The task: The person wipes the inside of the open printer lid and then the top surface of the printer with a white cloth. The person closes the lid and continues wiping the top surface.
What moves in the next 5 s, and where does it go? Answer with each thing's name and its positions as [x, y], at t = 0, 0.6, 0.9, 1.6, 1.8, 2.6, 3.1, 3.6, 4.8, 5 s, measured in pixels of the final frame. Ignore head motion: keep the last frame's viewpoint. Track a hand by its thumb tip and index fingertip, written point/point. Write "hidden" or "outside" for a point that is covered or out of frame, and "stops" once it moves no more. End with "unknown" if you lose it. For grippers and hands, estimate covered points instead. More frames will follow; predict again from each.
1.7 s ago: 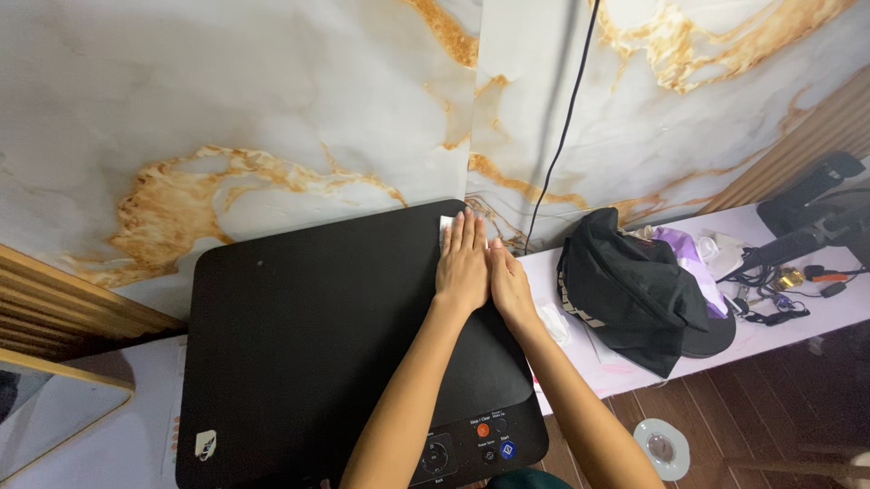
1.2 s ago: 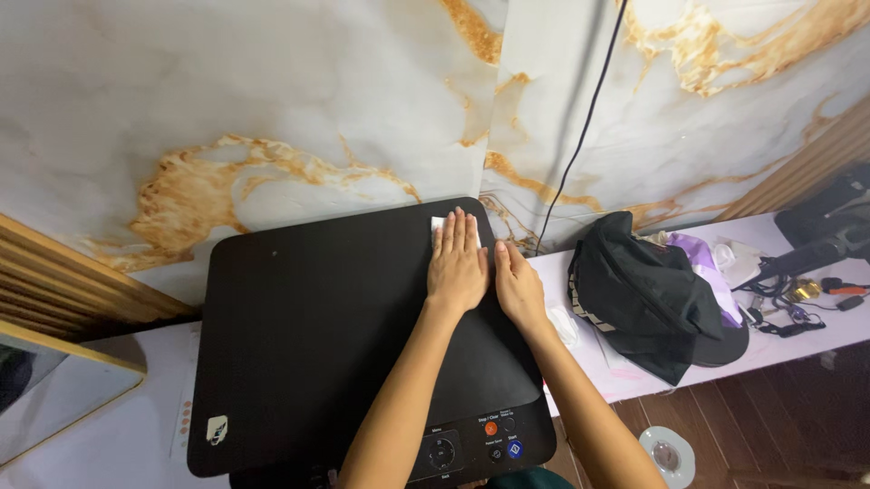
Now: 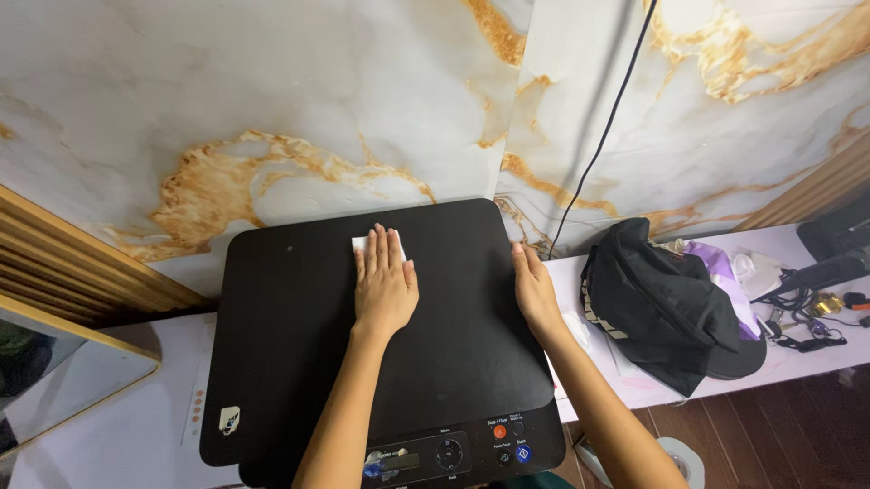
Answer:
white cloth: [374, 255] [432, 247] [461, 244] [493, 239] [494, 241] [491, 267] [495, 261] [450, 266] [422, 264] [416, 253]
left hand: [409, 261]/[388, 230] [464, 260]/[446, 227] [493, 260]/[477, 226] [523, 266]/[514, 223] [521, 270]/[513, 223] [455, 270]/[438, 225] [370, 290]/[360, 262] stops
right hand: [518, 247]/[510, 245] [521, 247]/[512, 242] [523, 246]/[511, 242] [544, 242]/[530, 234] [541, 242]/[532, 232] [481, 277]/[480, 243] [469, 282]/[482, 243] [423, 290]/[439, 248] [428, 287]/[416, 251] [423, 276]/[405, 242]

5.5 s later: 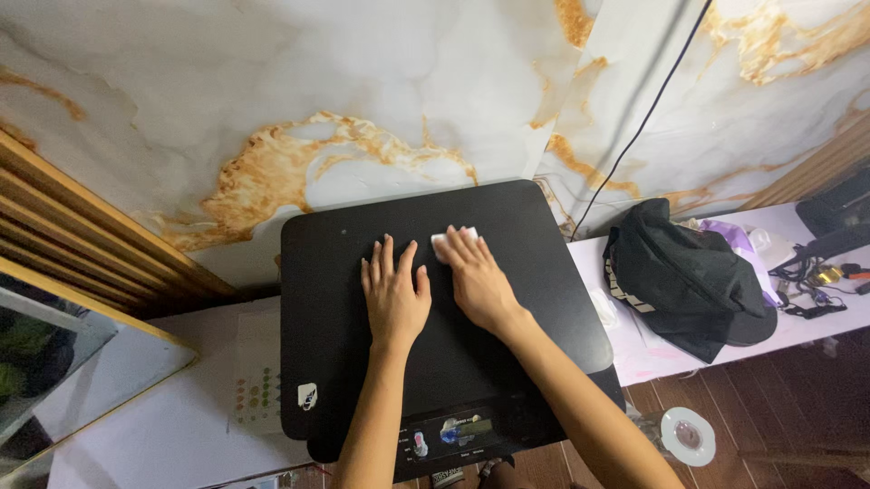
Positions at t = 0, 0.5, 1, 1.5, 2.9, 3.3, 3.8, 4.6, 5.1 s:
white cloth: [454, 246] [465, 268] [487, 238] [473, 238] [516, 226] [521, 224] [485, 237] [503, 223] [493, 237]
left hand: [422, 268]/[410, 243] [421, 267]/[411, 243] [421, 269]/[409, 246] [435, 242]/[422, 223] [426, 245]/[420, 230] stops
right hand: [461, 266]/[442, 236] [468, 294]/[450, 263] [507, 265]/[477, 236] [492, 264]/[460, 238] [529, 254]/[505, 223] [527, 249]/[510, 218] [501, 268]/[475, 236] [522, 247]/[492, 221] [515, 263]/[482, 237]

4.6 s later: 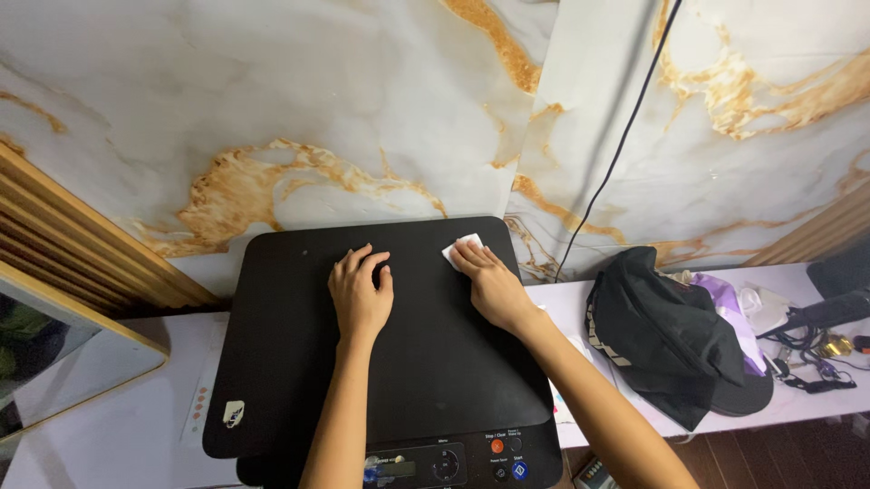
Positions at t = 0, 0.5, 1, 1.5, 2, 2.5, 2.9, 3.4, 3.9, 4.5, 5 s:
white cloth: [464, 253] [451, 266] [457, 296] [480, 291] [481, 253] [485, 231] [487, 250] [491, 276] [483, 275] [441, 243] [404, 238]
left hand: [386, 269]/[385, 256] [385, 269]/[385, 257] [385, 269]/[385, 256] [385, 270]/[385, 258] [386, 270]/[386, 257] [387, 269]/[387, 257] [386, 269]/[386, 257] [388, 269]/[387, 258] [391, 270]/[390, 258] [386, 269]/[386, 255] [362, 280]/[360, 262]
right hand: [481, 279]/[453, 250] [472, 294]/[440, 265] [480, 331]/[443, 296] [467, 333]/[466, 285] [457, 297]/[471, 244] [456, 268]/[474, 222] [458, 296]/[478, 242] [463, 331]/[480, 270] [454, 329]/[472, 269] [412, 285]/[430, 236] [377, 278]/[393, 230]

